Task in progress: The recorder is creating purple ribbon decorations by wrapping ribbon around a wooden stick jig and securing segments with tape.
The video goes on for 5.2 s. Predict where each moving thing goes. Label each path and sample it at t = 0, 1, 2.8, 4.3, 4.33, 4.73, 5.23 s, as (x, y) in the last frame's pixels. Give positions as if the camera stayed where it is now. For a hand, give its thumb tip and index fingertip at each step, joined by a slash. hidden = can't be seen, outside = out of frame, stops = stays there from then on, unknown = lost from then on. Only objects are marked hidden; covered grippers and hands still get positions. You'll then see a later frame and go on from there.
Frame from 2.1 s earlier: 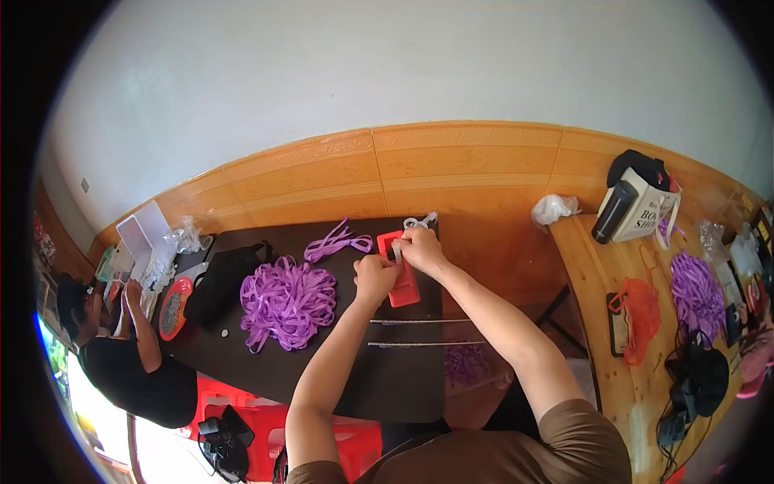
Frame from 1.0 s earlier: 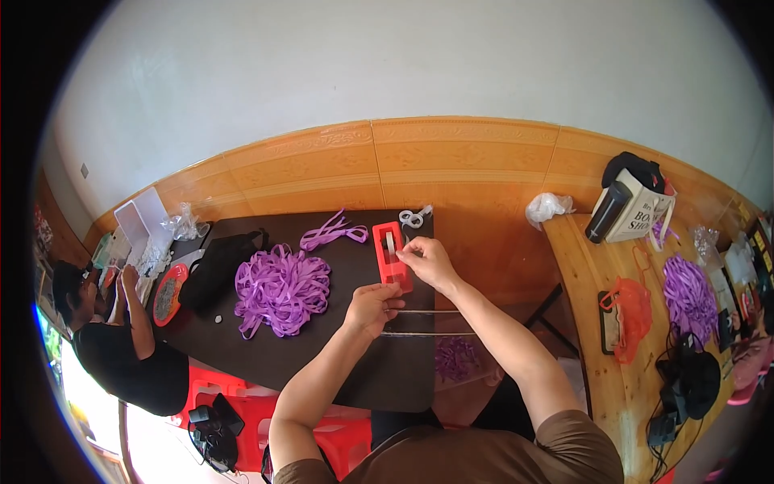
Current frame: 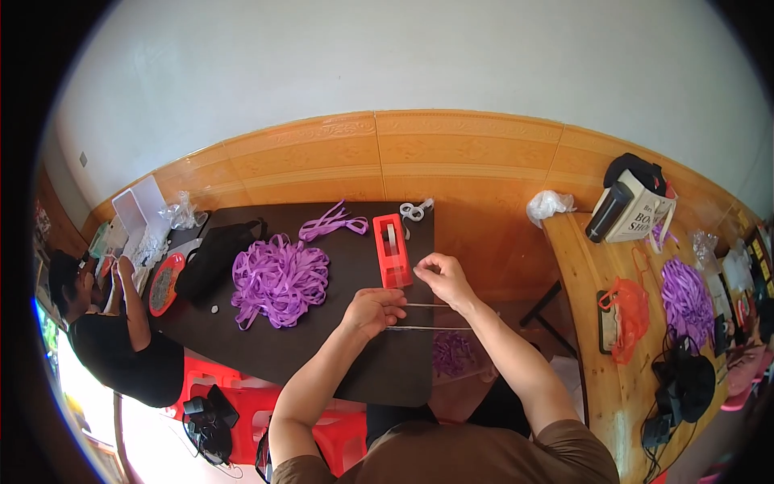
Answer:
purple ribbon strand: hidden hidden (295, 152) (481, 334) (502, 346) (492, 366) (495, 366)
left hand: (396, 293)/(401, 295) (290, 301)/(287, 283) (258, 110)/(262, 107) (253, 240)/(250, 243) (254, 242)/(250, 245) (411, 331)/(410, 305) (490, 372)/(497, 366)
right hand: (417, 270)/(421, 272) (480, 374)/(480, 378) (481, 371)/(482, 371) (564, 338)/(557, 326) (574, 338)/(567, 326) (506, 350)/(496, 342) (509, 361)/(505, 351)

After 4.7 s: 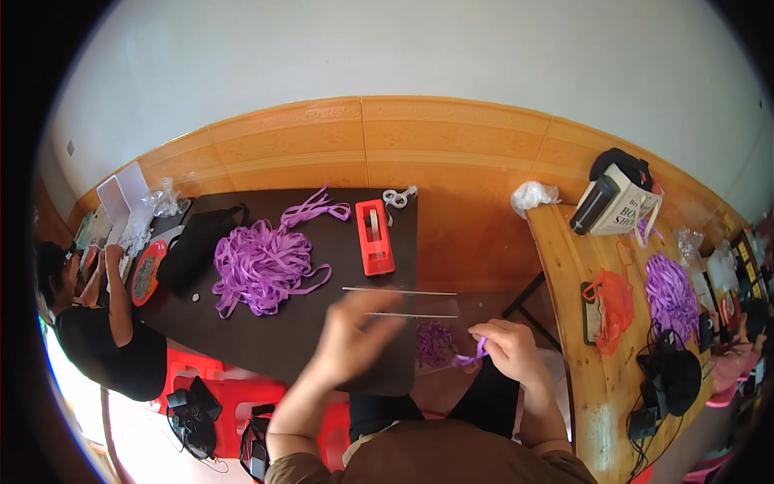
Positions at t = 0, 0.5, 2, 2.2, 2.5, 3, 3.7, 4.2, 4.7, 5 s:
purple ribbon strand: (473, 355) (476, 355) (471, 341) (457, 318) (441, 311) (436, 326) (436, 339) (434, 348) stops
left hand: (388, 319)/(387, 292) (470, 362)/(478, 355) (468, 352)/(474, 351) (459, 331)/(465, 329) (442, 322)/(447, 321) (439, 349)/(445, 349) (434, 386)/(444, 388) (432, 385)/(437, 379) (433, 403)/(434, 401) (438, 386)/(436, 386)
right hand: (486, 338)/(476, 331) (490, 350)/(486, 340) (480, 328)/(478, 321) (465, 298)/(461, 292) (445, 292)/(440, 288) (437, 351)/(434, 350) (434, 368)/(432, 370) (427, 399)/(427, 400) (431, 405)/(429, 407) (431, 410)/(430, 411)

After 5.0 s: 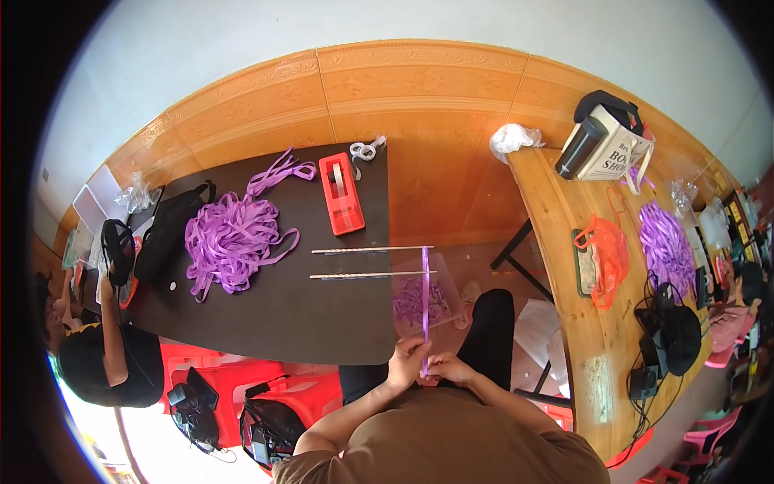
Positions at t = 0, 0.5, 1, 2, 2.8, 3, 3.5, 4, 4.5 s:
purple ribbon strand: (426, 309) (426, 312) (427, 312) (427, 276) (423, 235) (422, 243) (423, 265) (420, 272) (423, 278)
left hand: (429, 347)/(426, 347) (429, 289)/(430, 283) (427, 292)/(434, 283) (427, 302)/(435, 303) (436, 312)/(443, 305) (429, 294)/(435, 288) (419, 260)/(419, 251) (420, 255)/(423, 252) (423, 258)/(426, 253)
right hand: (423, 372)/(423, 374) (424, 381)/(424, 383) (423, 383)/(419, 381) (437, 293)/(435, 278) (418, 229)/(421, 238) (420, 229)/(423, 237) (420, 259)/(418, 261) (427, 297)/(432, 298) (430, 317)/(428, 309)

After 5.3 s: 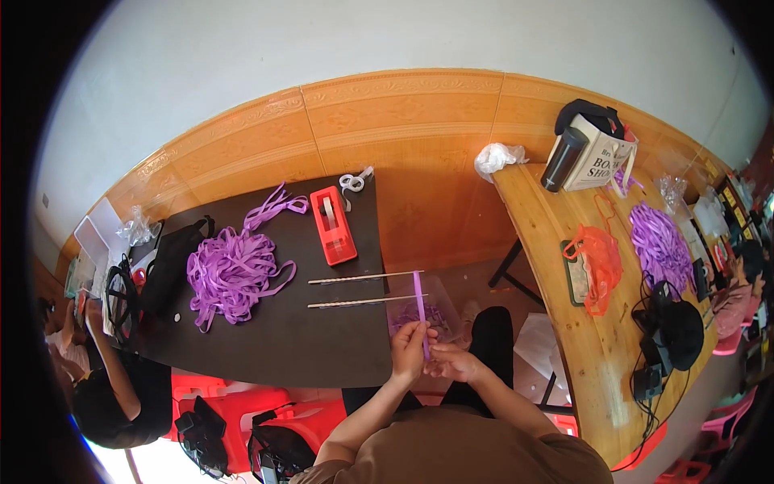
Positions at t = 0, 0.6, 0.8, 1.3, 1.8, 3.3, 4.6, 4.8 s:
purple ribbon strand: (421, 309) (421, 305) (423, 310) (422, 310) (419, 276) (417, 288) stops
left hand: (422, 325)/(429, 325) (425, 342)/(435, 343) (431, 359)/(441, 358) (429, 366)/(441, 365) (432, 347)/(440, 346) (413, 296)/(419, 292) (409, 304)/(425, 299) (404, 302)/(426, 301)
right hand: (432, 351)/(426, 352) (432, 331)/(424, 320) (431, 337)/(423, 327) (423, 337)/(420, 325) (418, 265)/(419, 267) (429, 311)/(422, 303) (420, 305)/(422, 312) (420, 306)/(421, 312)

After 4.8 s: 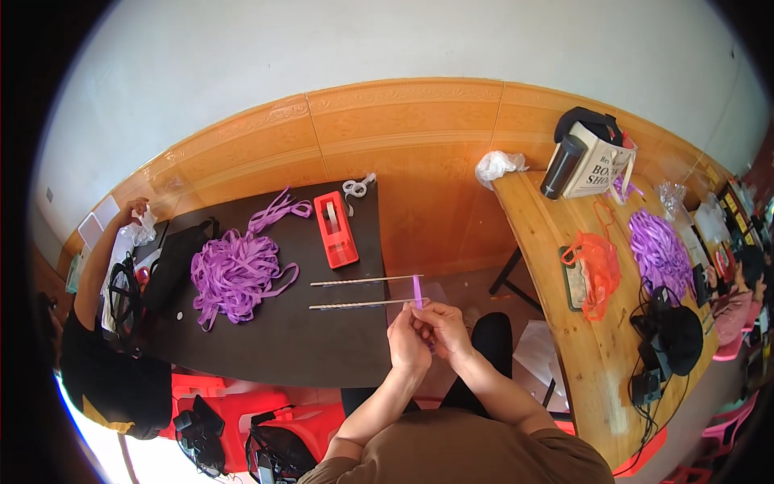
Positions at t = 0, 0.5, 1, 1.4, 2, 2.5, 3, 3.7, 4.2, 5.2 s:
piece of clear tape: hidden hidden hidden hidden (346, 246) (351, 255) (414, 272) (415, 281) hidden hidden
left hand: (404, 305)/(425, 304) (394, 305)/(421, 301) (404, 308)/(422, 299) (404, 306)/(422, 300) (408, 307)/(425, 300) (409, 305)/(425, 298) (393, 299)/(420, 302) (398, 291)/(414, 305) (408, 285)/(413, 297) (408, 285)/(412, 298)
right hand: (419, 309)/(420, 315) (388, 262)/(386, 263) (343, 251)/(345, 257) (344, 247)/(345, 256) (345, 248)/(346, 257) (348, 251)/(353, 262) (420, 268)/(421, 276) (419, 284)/(425, 286) (420, 282)/(429, 283) (431, 265)/(425, 285)

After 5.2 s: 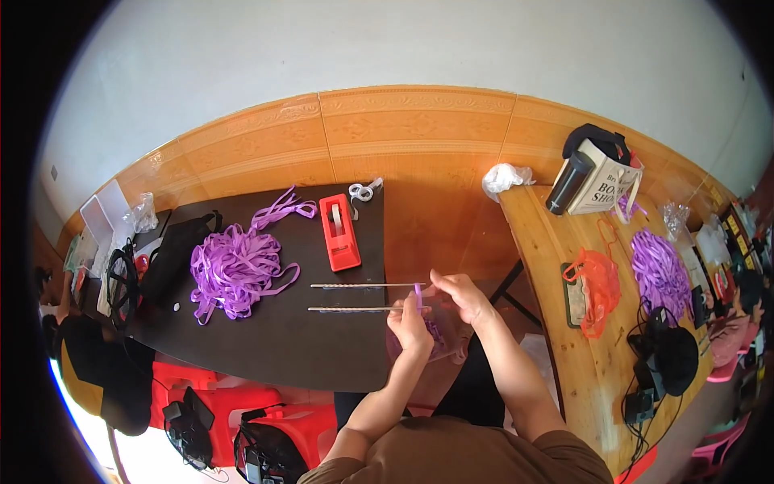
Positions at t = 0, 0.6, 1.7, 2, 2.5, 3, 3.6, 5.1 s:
right hand: (434, 273)/(427, 292) (429, 293)/(424, 294) (439, 285)/(431, 279) (434, 290)/(424, 272) (431, 291)/(424, 277) (430, 298)/(428, 293) stops

